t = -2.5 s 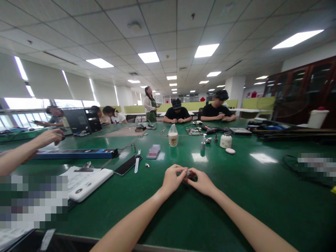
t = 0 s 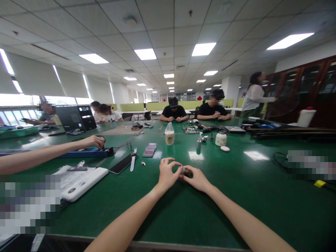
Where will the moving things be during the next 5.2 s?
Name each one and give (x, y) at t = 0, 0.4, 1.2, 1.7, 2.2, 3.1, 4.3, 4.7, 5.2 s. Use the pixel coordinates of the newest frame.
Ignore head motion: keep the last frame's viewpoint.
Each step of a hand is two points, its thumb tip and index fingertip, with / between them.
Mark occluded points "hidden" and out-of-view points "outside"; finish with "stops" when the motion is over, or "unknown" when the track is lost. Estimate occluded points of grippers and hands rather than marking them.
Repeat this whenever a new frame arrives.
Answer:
left hand: (181, 167)/(181, 166) (181, 167)/(181, 167) (182, 167)/(181, 166) (181, 165)/(181, 164) (169, 167)/(168, 168) (171, 166)/(171, 167) (183, 168)/(185, 167) stops

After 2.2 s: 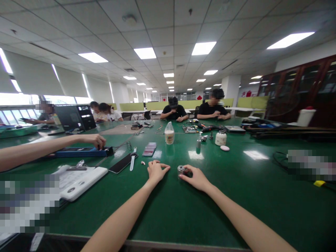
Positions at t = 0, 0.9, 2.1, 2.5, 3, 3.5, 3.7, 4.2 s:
left hand: (169, 167)/(168, 167) (171, 166)/(170, 167) (183, 168)/(184, 166) (182, 167)/(184, 166) (182, 167)/(184, 166) (182, 167)/(185, 166) (183, 167)/(184, 163) (178, 160)/(179, 157)

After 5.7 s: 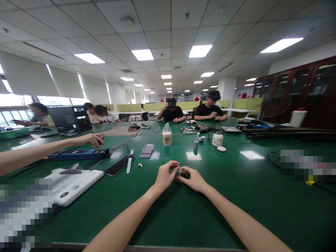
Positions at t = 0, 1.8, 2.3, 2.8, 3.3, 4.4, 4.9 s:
small silver metal cylinder: (179, 173) hidden (177, 173) (179, 172) (180, 168) (180, 157) (180, 154)
left hand: (178, 168)/(180, 165) (178, 168)/(180, 164) (181, 178)/(179, 163) (181, 178)/(179, 164) (183, 172)/(181, 161) (180, 161)/(181, 150) (181, 158)/(180, 149)
right hand: (178, 178)/(177, 171) (181, 166)/(177, 161) (180, 167)/(179, 167) (186, 167)/(187, 167) (182, 160)/(180, 160) (180, 152)/(179, 153) (182, 156)/(180, 151)

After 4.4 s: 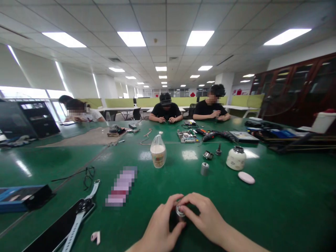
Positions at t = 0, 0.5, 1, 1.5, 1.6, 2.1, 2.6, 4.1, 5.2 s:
small silver metal cylinder: (181, 213) (181, 206) (183, 208) (182, 208) (181, 208) (181, 208) (184, 208) (181, 207) (181, 207)
left hand: (181, 225)/(183, 197) (184, 220)/(181, 194) (182, 201)/(184, 203) (166, 192)/(166, 192) (165, 192)/(165, 194) (165, 195)/(166, 193) (182, 202)/(185, 202) (185, 216)/(186, 198) (186, 215)/(187, 203)
right hand: (182, 207)/(180, 208) (185, 210)/(180, 197) (182, 216)/(180, 206) (181, 216)/(180, 203) (182, 217)/(180, 203) (182, 218)/(181, 205) (182, 217)/(180, 204) (192, 201)/(189, 195) (182, 199)/(178, 201)

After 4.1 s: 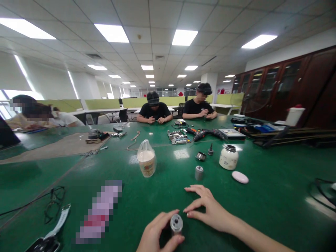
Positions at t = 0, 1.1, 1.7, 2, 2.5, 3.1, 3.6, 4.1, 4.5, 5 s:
left hand: (181, 238)/(181, 213) (182, 237)/(182, 220) (174, 220)/(174, 216) (171, 210)/(172, 206) (158, 205)/(159, 204) (174, 225)/(182, 217) (181, 238)/(182, 221) (182, 239)/(180, 216) stops
right hand: (188, 215)/(184, 208) (177, 220)/(172, 223) (180, 240)/(173, 219) (178, 241)/(173, 221) (178, 240)/(173, 222) (179, 240)/(174, 225) (176, 221)/(173, 221) (184, 197)/(182, 198) (188, 203)/(187, 200) (183, 208)/(179, 207)

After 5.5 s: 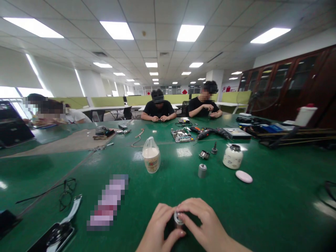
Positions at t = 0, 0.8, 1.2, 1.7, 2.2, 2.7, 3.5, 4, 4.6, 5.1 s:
left hand: (185, 232)/(185, 214) (178, 220)/(182, 212) (179, 210)/(182, 206) (159, 201)/(160, 197) (177, 215)/(182, 212) (180, 217)/(187, 209) (178, 212)/(182, 202) (157, 201)/(159, 194) (179, 218)/(185, 209) (179, 217)/(185, 207)
right hand: (181, 216)/(175, 214) (181, 229)/(175, 213) stops

